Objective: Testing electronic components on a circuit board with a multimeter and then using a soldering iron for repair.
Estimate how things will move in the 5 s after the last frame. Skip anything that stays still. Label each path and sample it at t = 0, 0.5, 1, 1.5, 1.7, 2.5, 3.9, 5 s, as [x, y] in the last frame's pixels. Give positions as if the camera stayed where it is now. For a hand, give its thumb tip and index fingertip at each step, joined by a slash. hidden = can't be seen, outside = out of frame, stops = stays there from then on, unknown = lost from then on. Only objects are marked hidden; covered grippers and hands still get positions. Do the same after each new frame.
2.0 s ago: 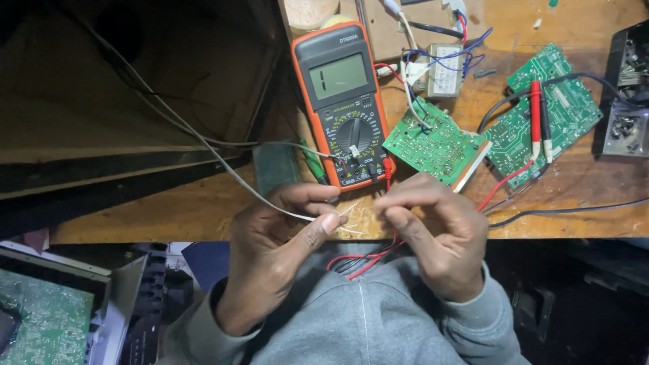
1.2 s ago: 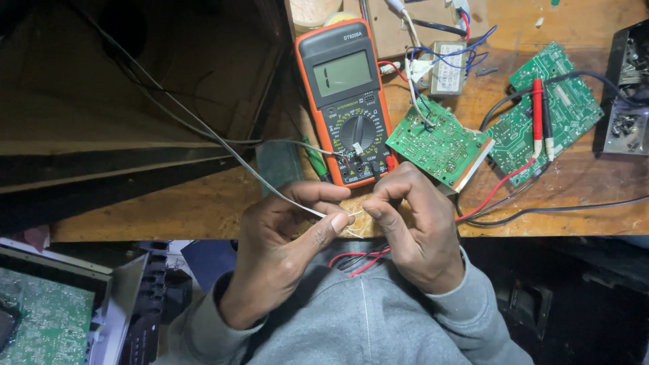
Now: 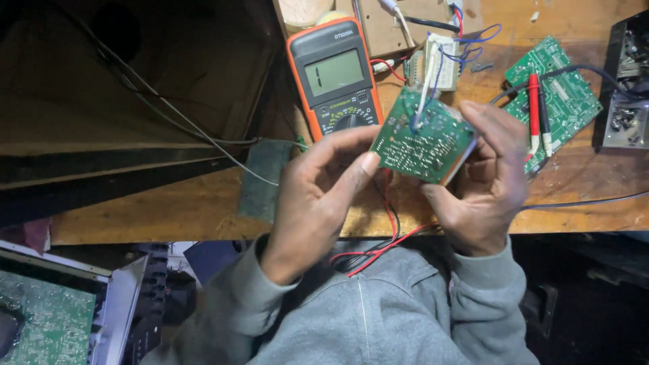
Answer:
small green circuit board with heatsink: [424, 137] [404, 122] [415, 128] stops
left hand: [375, 159]/[384, 131] [365, 155]/[369, 128] [374, 169]/[375, 143] [376, 174]/[378, 149] [384, 181]/[383, 151] [385, 181]/[382, 155] [380, 175]/[382, 150] [377, 174]/[381, 149]
right hand: [428, 170]/[470, 113] [429, 149]/[458, 93] [441, 139]/[477, 129] [440, 141]/[481, 156] [451, 152]/[479, 162] [449, 144]/[479, 160] [450, 150]/[476, 164] [447, 149]/[475, 165]

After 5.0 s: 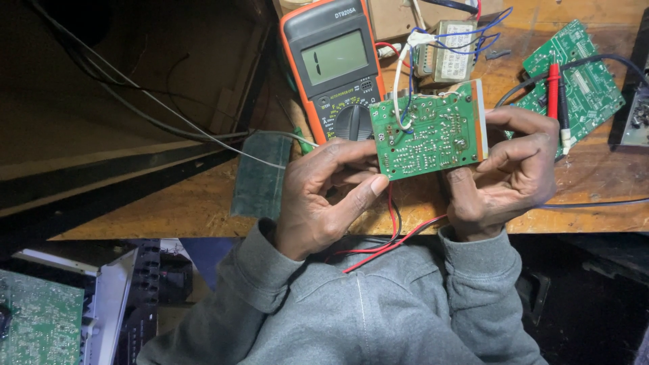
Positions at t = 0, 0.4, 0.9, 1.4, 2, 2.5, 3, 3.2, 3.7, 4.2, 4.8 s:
small green circuit board with heatsink: [426, 133] [426, 133] [425, 131] [421, 126] [418, 128] [419, 129] [415, 130] [417, 131] [418, 120] [404, 120] [404, 120]
left hand: [381, 179]/[387, 151] [384, 179]/[387, 151] [378, 177]/[383, 147] [369, 164]/[378, 129] [364, 160]/[374, 128] [365, 161]/[373, 129] [362, 162]/[372, 129] [353, 163]/[375, 127] [374, 169]/[375, 141] [371, 177]/[380, 158] [363, 198]/[369, 188]
right hand: [458, 151]/[489, 170] [459, 153]/[490, 170] [455, 149]/[485, 170] [446, 161]/[475, 172] [440, 158]/[468, 172] [437, 158]/[466, 172] [438, 163]/[462, 164] [441, 171]/[492, 112] [420, 173]/[472, 126] [460, 191]/[503, 143] outside

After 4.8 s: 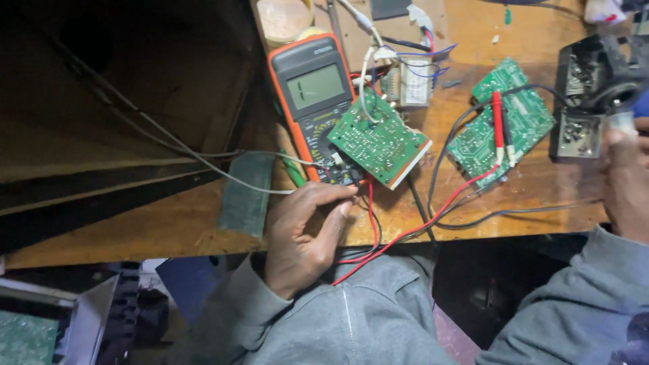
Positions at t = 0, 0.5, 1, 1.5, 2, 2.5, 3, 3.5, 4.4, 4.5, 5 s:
soldering iron: [619, 122] [589, 129] [552, 137] [503, 148] [492, 172] [538, 165] [444, 218] [433, 211] [465, 203] stops
piece of solder wire: hidden hidden hidden hidden hidden hidden hidden [303, 195] [369, 182] stops
left hand: [349, 202]/[354, 193] [354, 200]/[359, 184] [311, 130]/[316, 115] [344, 30]/outside [308, 0]/outside [416, 134]/[436, 147] [372, 235]/[369, 225] [297, 189]/[317, 184] [362, 187]/[363, 192] [359, 188]/[361, 189] [362, 189]/[361, 186]

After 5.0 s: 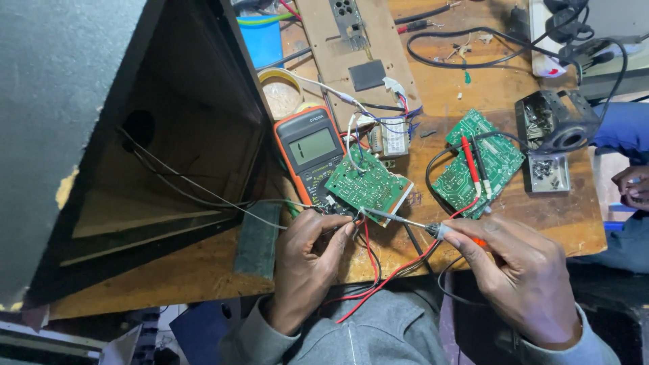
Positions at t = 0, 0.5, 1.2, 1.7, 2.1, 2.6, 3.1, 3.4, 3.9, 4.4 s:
soldering iron: [436, 230] [436, 229] [436, 229] [475, 204] [503, 169] [469, 191] [466, 193] [467, 192] [464, 191] [460, 197]
piece of solder wire: [355, 219] [357, 220] [356, 220] [325, 211] [290, 201] hidden hidden hidden hidden hidden
left hand: [351, 227]/[350, 225] [351, 228]/[352, 227] [353, 228]/[351, 226] [333, 222]/[332, 219] [336, 223]/[328, 211] [363, 225]/[361, 201] [375, 215]/[366, 214] [377, 219]/[369, 214] [380, 218]/[375, 211] [379, 219]/[374, 216]
right hand: [450, 239]/[448, 226] [448, 241]/[447, 226] [449, 241]/[449, 226] [495, 209]/[483, 205] [459, 193]/[468, 190] [388, 218]/[432, 217] [392, 228]/[433, 219] [392, 230]/[434, 218] [386, 230]/[428, 220] [415, 229]/[429, 200]

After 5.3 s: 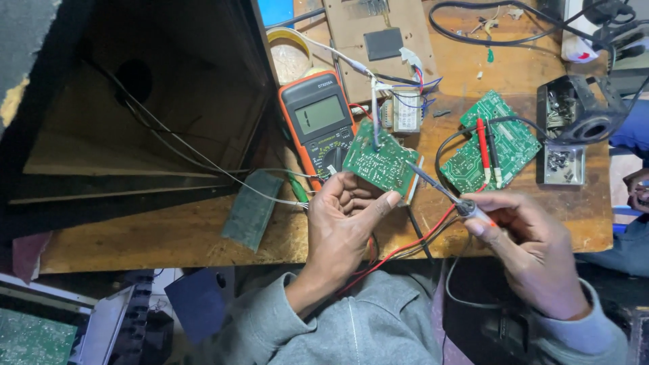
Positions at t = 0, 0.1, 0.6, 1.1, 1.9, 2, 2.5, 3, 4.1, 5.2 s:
soldering iron: [464, 207] [455, 210] [458, 217] [460, 215] [454, 217] stops
left hand: [397, 196]/[373, 193] [392, 195]/[376, 186] [389, 199]/[377, 192] [385, 201]/[375, 198] [381, 197]/[372, 205] [381, 198]/[375, 206] [379, 204]/[379, 204] [380, 205]/[367, 209] [385, 206]/[372, 203] [372, 211]/[372, 205]
right hand: [471, 226]/[471, 202] [460, 226]/[458, 203] [465, 231]/[461, 211] [469, 232]/[466, 209] [460, 233]/[460, 213] stops

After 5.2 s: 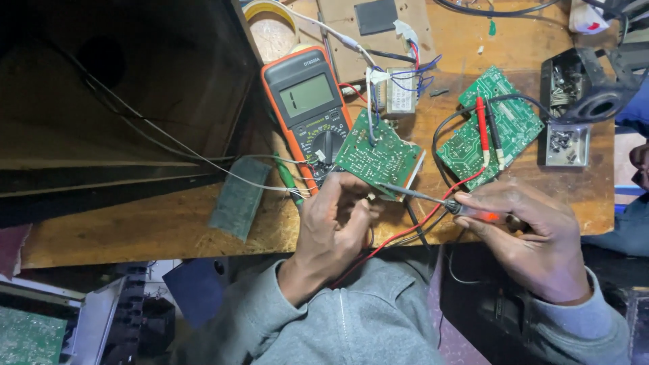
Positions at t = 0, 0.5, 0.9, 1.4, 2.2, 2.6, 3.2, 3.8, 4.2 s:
soldering iron: [452, 206] [443, 209] [448, 216] [448, 216] [450, 220] [446, 221] [442, 220] [441, 222] [446, 224]
left hand: [364, 198]/[363, 191] [352, 166]/[333, 175] [352, 165]/[342, 142] [352, 168]/[341, 144] stops
right hand: [459, 220]/[462, 200] [451, 222]/[453, 204] [455, 231]/[460, 210] [453, 231]/[459, 209] [457, 230]/[465, 220] [457, 228]/[460, 223] [464, 227]/[456, 225] [463, 228]/[454, 226] [454, 232]/[464, 227]

